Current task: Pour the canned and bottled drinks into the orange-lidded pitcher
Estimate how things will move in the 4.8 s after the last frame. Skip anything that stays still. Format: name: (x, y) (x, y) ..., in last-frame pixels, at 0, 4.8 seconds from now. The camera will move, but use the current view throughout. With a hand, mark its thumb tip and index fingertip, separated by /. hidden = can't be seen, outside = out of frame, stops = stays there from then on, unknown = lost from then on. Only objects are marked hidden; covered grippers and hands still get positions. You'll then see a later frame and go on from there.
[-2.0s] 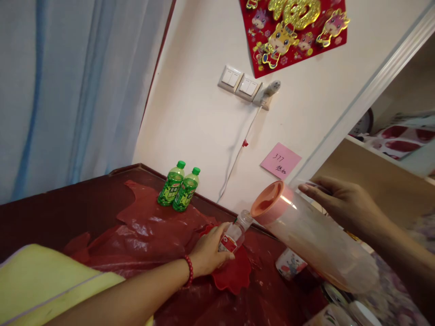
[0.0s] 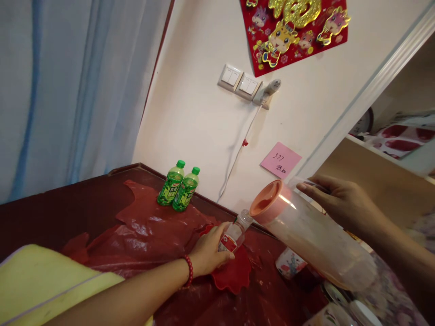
clear pitcher with orange lid: (313, 236) (315, 309)
right hand: (297, 184)/(300, 189) (242, 214)/(241, 206)

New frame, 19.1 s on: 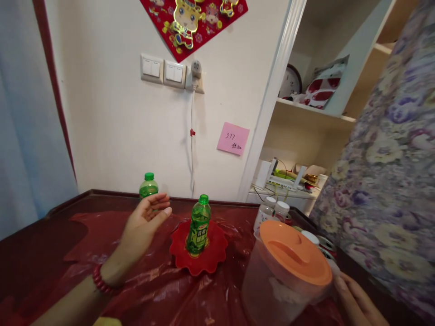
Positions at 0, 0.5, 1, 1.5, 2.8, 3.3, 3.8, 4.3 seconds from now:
clear pitcher with orange lid: (285, 281) (272, 255) (261, 236) (246, 219) hidden (248, 203) (247, 201) (246, 199)
left hand: (173, 207)/(165, 197) (183, 223)/(180, 212) (192, 248)/(195, 234) (191, 244)/(194, 226) (184, 235)/(184, 216) (184, 235)/(186, 219) (185, 238)/(187, 220) (185, 240)/(190, 220)

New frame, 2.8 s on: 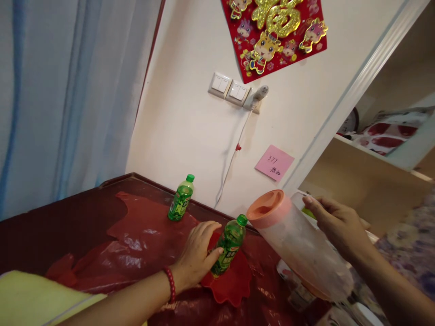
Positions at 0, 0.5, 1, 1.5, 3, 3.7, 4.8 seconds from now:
left hand: (217, 247)/(220, 227) (219, 248)/(223, 231) (219, 251)/(224, 232) (219, 254)/(227, 233) (219, 255)/(228, 237) stops

